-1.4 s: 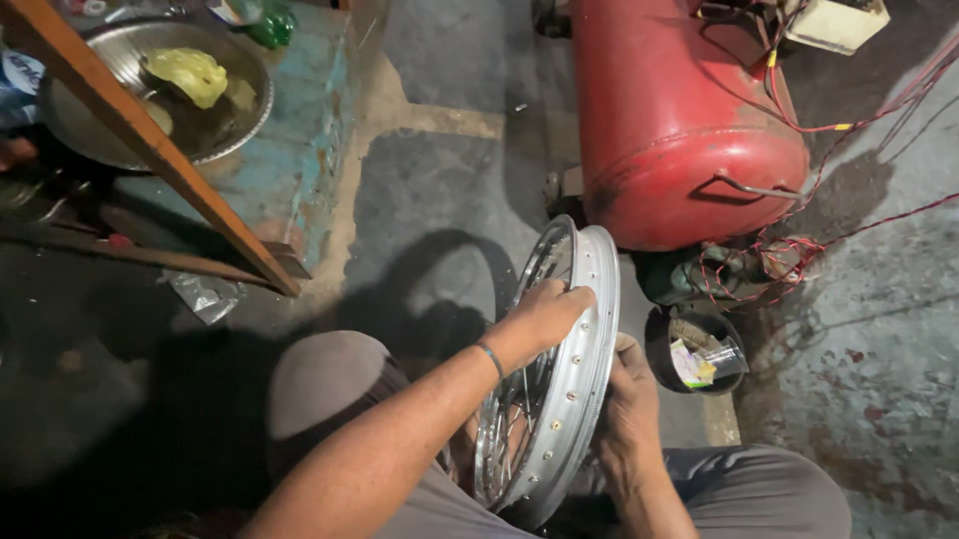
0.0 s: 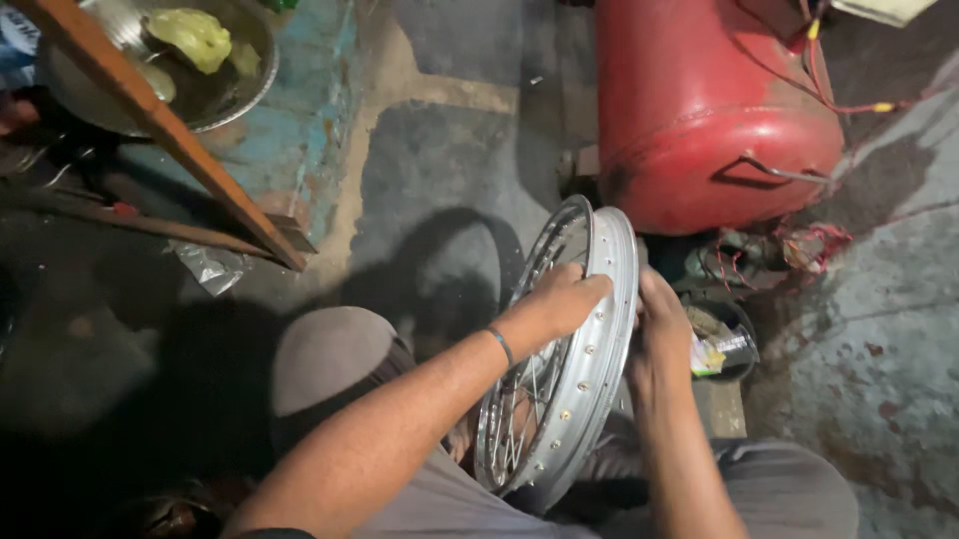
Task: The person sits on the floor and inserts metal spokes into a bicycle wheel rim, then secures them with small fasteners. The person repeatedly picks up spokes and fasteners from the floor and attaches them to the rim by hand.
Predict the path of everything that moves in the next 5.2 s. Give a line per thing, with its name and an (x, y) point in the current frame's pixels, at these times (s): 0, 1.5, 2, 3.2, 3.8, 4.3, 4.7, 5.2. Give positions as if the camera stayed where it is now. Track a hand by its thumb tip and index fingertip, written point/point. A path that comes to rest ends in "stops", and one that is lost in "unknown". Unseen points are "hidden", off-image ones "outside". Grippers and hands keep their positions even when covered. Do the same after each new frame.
right hand: (636, 284)/(623, 281) (642, 289)/(631, 291) (628, 335)/(620, 331) (623, 323)/(617, 330) (603, 253)/(588, 248) (611, 276)/(596, 269) (614, 333)/(607, 330) (613, 311)/(605, 306)

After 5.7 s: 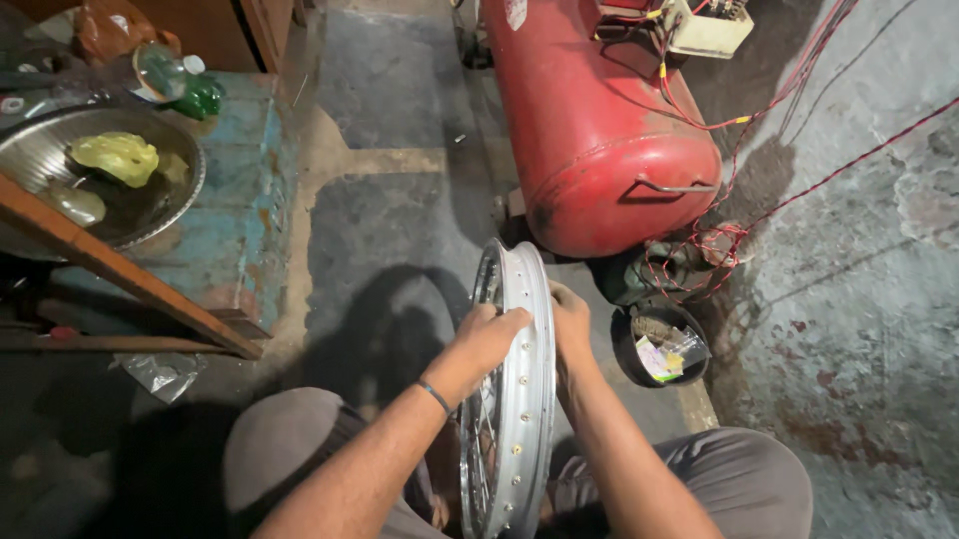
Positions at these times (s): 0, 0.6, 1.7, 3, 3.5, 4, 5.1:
small metal spoke nipple: hidden hidden hidden (592, 312) (525, 320) (522, 310) (520, 306)
left hand: (525, 314)/(530, 332) (526, 312)/(524, 331) (504, 331)/(515, 325) (512, 324)/(524, 299) stops
right hand: (540, 296)/(531, 288) (542, 292)/(532, 283) (579, 347)/(575, 352) (580, 324)/(584, 313) (524, 331)/(535, 314) (521, 318)/(531, 311) (519, 314)/(528, 307)

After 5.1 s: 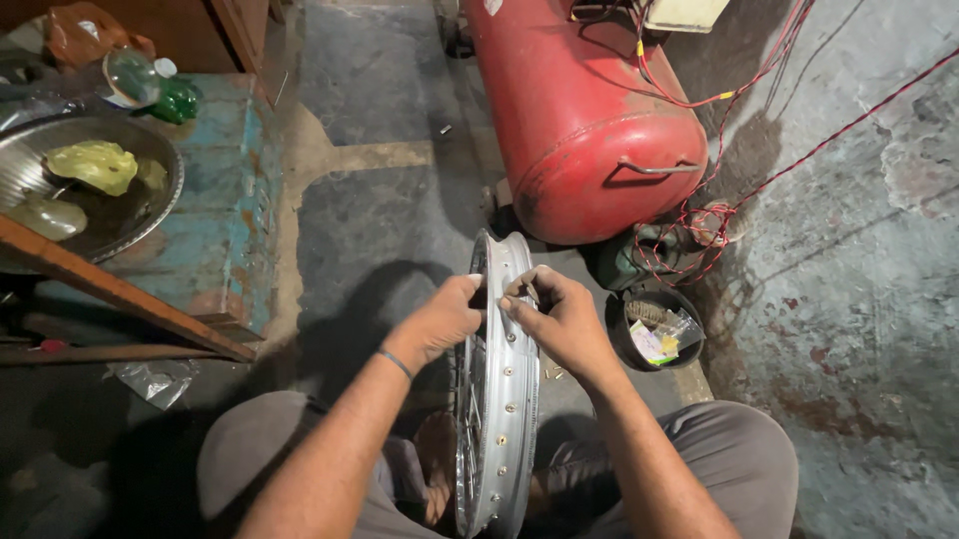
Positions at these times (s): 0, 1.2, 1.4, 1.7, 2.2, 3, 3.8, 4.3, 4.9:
silver spoked wheel rim: (499, 383) (498, 385) (497, 385) (497, 386) (500, 374) (497, 361) (498, 384) stops
left hand: (502, 314)/(512, 296) (491, 319)/(505, 302) (485, 321)/(505, 305) (486, 319)/(505, 309) (496, 317)/(503, 306) (491, 274)/(475, 267) (511, 327)/(530, 339) (512, 327)/(522, 336) (515, 323)/(521, 333)
right hand: (505, 305)/(513, 298) (510, 306)/(509, 297) (510, 308)/(508, 296) (511, 313)/(505, 296) (512, 298)/(520, 281) (581, 355)/(600, 359) (555, 318)/(538, 333) (549, 378)/(544, 376) (598, 325)/(572, 327)

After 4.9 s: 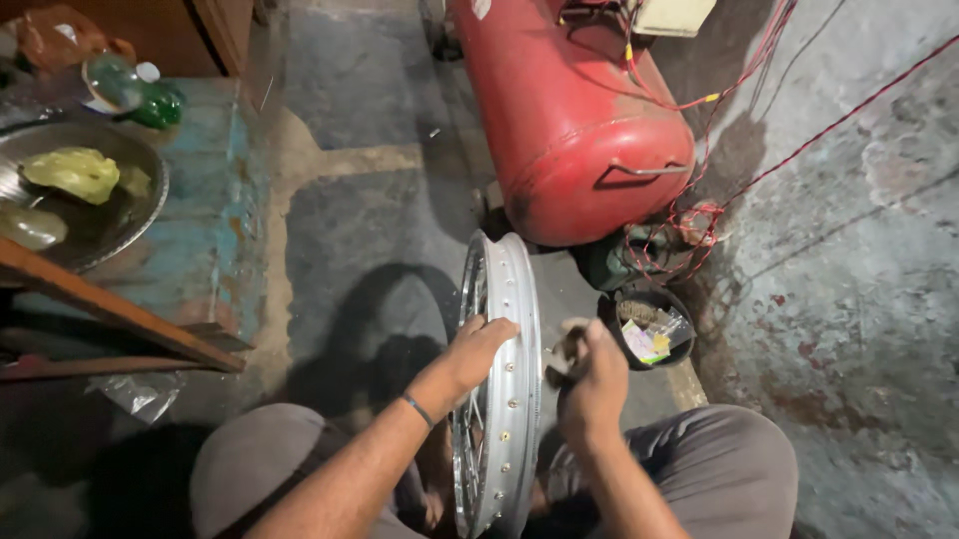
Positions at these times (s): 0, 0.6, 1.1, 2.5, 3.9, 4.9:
right hand: (593, 326)/(567, 328) (539, 304)/(542, 302) (567, 327)/(562, 337) (566, 353)/(563, 347) (557, 372)/(560, 372) (521, 286)/(508, 282)

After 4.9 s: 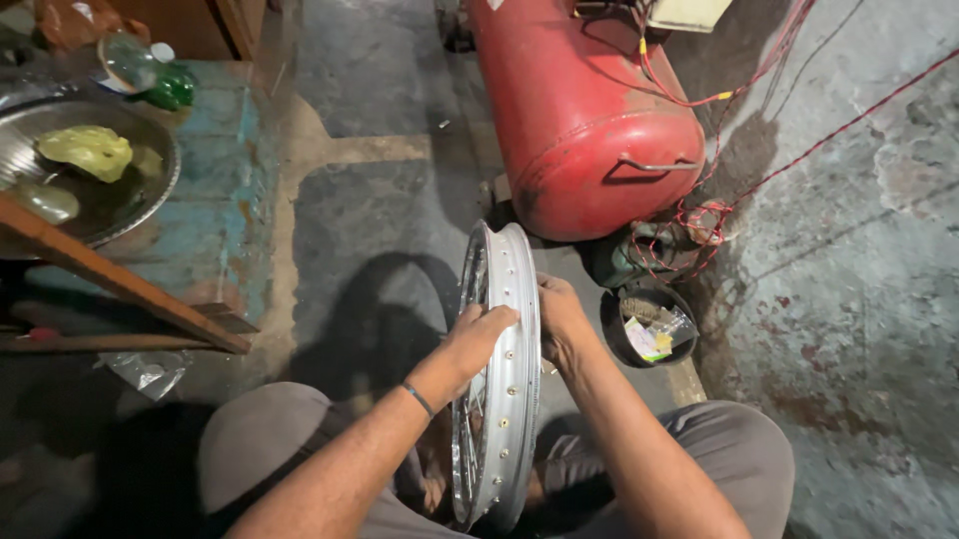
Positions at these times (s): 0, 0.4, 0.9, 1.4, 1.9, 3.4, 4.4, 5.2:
right hand: (525, 278)/(512, 273) (559, 344)/(566, 344) (557, 332)/(560, 334) (527, 284)/(520, 277) (554, 310)/(552, 301) (527, 285)/(518, 281) (560, 356)/(561, 361) (562, 327)/(558, 331)

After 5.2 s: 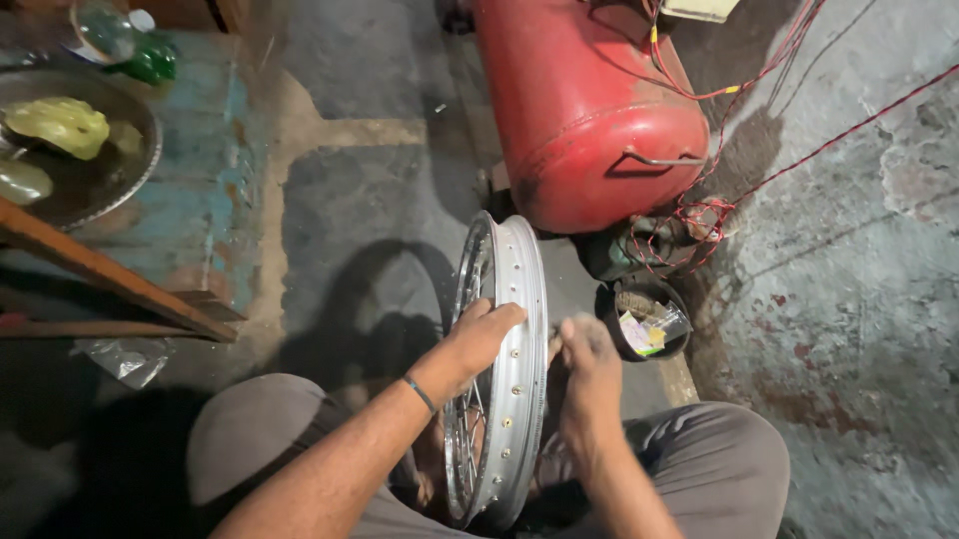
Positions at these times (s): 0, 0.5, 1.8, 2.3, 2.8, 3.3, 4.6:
left hand: (520, 312)/(531, 325) (515, 312)/(517, 326) (519, 314)/(521, 330) (522, 319)/(490, 335) (475, 294)/(472, 273) (490, 333)/(501, 323) (489, 331)/(505, 304)
right hand: (562, 323)/(557, 327) (560, 350)/(565, 360) (559, 349)/(560, 359) (546, 300)/(540, 307) (553, 322)/(545, 320) (576, 311)/(565, 331) (571, 308)/(558, 320)

